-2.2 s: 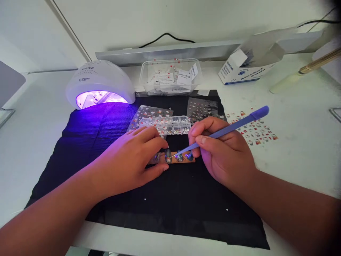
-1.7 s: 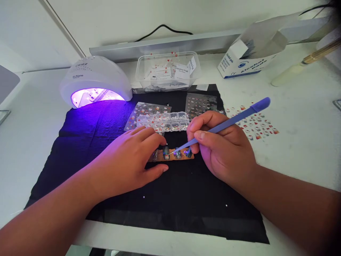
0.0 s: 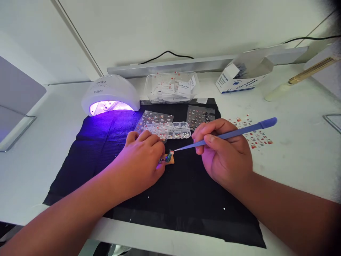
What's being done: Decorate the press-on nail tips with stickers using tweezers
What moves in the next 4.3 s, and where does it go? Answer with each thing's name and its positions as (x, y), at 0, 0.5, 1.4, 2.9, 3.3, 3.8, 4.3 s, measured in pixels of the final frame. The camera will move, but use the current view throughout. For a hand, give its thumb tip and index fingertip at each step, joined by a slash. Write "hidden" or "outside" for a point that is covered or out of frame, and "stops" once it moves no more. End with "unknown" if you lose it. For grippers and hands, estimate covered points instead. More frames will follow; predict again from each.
blue tweezers: (226, 136) (232, 130) (226, 136) (212, 133) (210, 132) stops
tan strip with press-on nail tips: (163, 160) (168, 158) (161, 160) (169, 157) stops
left hand: (163, 158)/(161, 159) (164, 156)/(175, 142) (167, 161)/(169, 140) (167, 157)/(164, 161) stops
right hand: (200, 135)/(204, 135) (211, 127)/(214, 126) (206, 135)/(207, 134) (190, 141)/(189, 140) (188, 139)/(188, 139) stops

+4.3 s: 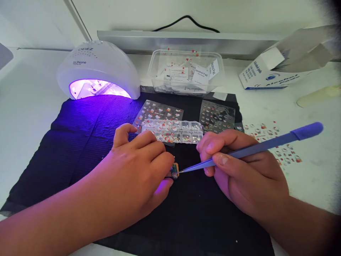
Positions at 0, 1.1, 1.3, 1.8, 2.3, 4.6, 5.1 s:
blue tweezers: (251, 149) (258, 150) (258, 150) (260, 143) (268, 140) hidden outside
tan strip with press-on nail tips: (173, 171) (172, 167) (173, 167) (178, 169) (169, 166) (153, 177) (153, 177)
left hand: (170, 170)/(165, 174) (169, 183)/(173, 186) (165, 182)/(169, 187) (169, 174)/(177, 180) (169, 170)/(178, 178) unknown
right hand: (207, 151)/(210, 153) (211, 152)/(213, 156) (208, 152)/(212, 156) (226, 139)/(229, 145) (233, 135)/(240, 137) unknown

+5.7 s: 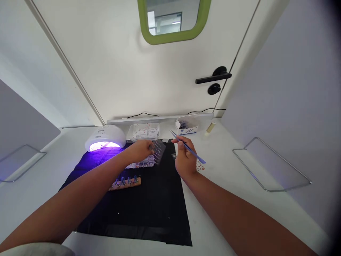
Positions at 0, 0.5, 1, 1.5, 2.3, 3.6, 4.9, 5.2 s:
blue tweezers: (188, 147) (162, 189) (155, 185) (150, 186) (150, 176) stops
clear sticker sheet with small cartoon decals: (158, 151) (134, 168) (130, 180) (129, 178) (133, 181) stops
left hand: (156, 149)/(155, 145) (134, 169)/(130, 172) (128, 174)/(124, 155) (131, 175)/(132, 171) (132, 179)/(137, 177) (131, 181)/(134, 181) stops
right hand: (174, 142)/(176, 134) (152, 186)/(141, 173) (152, 190)/(140, 176) (149, 194)/(135, 182) (150, 181)/(140, 179) (150, 178)/(139, 178) stops

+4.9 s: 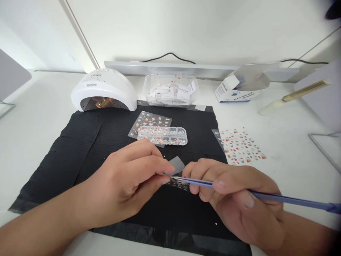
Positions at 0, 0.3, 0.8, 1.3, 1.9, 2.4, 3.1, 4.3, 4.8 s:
blue tweezers: (254, 194) (255, 193) (256, 194) (252, 194) (250, 194) (250, 195) (251, 214) (242, 199) (243, 196)
clear sticker sheet with small cartoon decals: (177, 176) (176, 177) (177, 177) (177, 178) (178, 179) (178, 180) (175, 184) (179, 189) (180, 190)
left hand: (161, 174)/(173, 174) (161, 173)/(172, 176) (161, 174)/(170, 182) (162, 174)/(171, 181) (161, 175)/(170, 182) (161, 177)/(171, 183) (166, 180)/(176, 180) (165, 180)/(174, 180) (165, 183)/(175, 182)
right hand: (242, 196)/(217, 195) (245, 194)/(215, 192) (252, 200)/(218, 196) (252, 204)/(218, 198) (254, 200)/(220, 198) (256, 204)/(222, 202) (257, 224)/(221, 208) (246, 212)/(216, 200) (251, 208)/(220, 199)

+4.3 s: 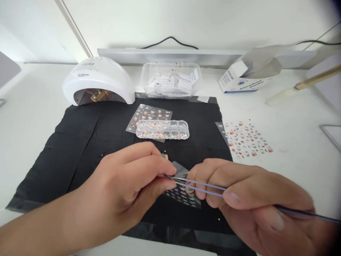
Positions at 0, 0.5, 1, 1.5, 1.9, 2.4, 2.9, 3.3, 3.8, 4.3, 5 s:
blue tweezers: (258, 203) hidden (261, 198) (262, 195) (263, 195) (272, 187) (255, 167) (240, 159) (238, 164) (238, 165) (230, 157)
tan strip with press-on nail tips: (165, 156) (165, 156) (165, 156) (165, 156) (165, 156) (165, 156) (165, 156) (165, 156) (154, 163) stops
clear sticker sheet with small cartoon decals: (180, 186) (181, 187) (180, 186) (173, 191) (174, 193) (166, 180) (140, 123) (133, 123) stops
left hand: (165, 178)/(175, 177) (165, 180)/(176, 180) (165, 178)/(175, 176) (165, 178)/(169, 181) (168, 179)/(168, 181) (162, 166)/(162, 168) (124, 109)/(120, 101) (151, 172)/(164, 147) (148, 163)/(156, 153) (156, 171)/(157, 156) (157, 168)/(157, 158)

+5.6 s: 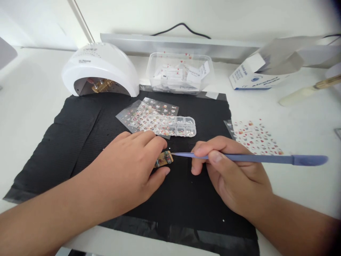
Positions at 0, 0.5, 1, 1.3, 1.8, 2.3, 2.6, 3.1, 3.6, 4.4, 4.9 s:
blue tweezers: (250, 158) (250, 157) (250, 157) (250, 157) (251, 157) (257, 145) (261, 143) (264, 139) (264, 138) stops
tan strip with press-on nail tips: (159, 160) (159, 159) (163, 161) (164, 161) (165, 161) (169, 160) (153, 163) (149, 166) (144, 166) (142, 164) (142, 164)
clear sticker sheet with small cartoon decals: (137, 118) (137, 118) (137, 118) (137, 118) (137, 118) (137, 118) (137, 118) (137, 118) (137, 118) (146, 115) (157, 123)
left hand: (163, 163)/(162, 155) (165, 165)/(163, 155) (164, 167)/(163, 163) (164, 168)/(165, 163) (165, 168)/(164, 165) (164, 169)/(167, 164) (163, 165)/(167, 159) (163, 164)/(165, 164) (163, 159)/(163, 158) (147, 138)/(156, 114) (146, 135)/(154, 121)
right hand: (209, 149)/(196, 156) (209, 149)/(196, 156) (208, 148)/(196, 156) (207, 148)/(195, 156) (206, 148)/(196, 156) (227, 133)/(214, 142) (236, 128)/(219, 138) (236, 121)/(222, 131) (237, 122)/(225, 130) stops

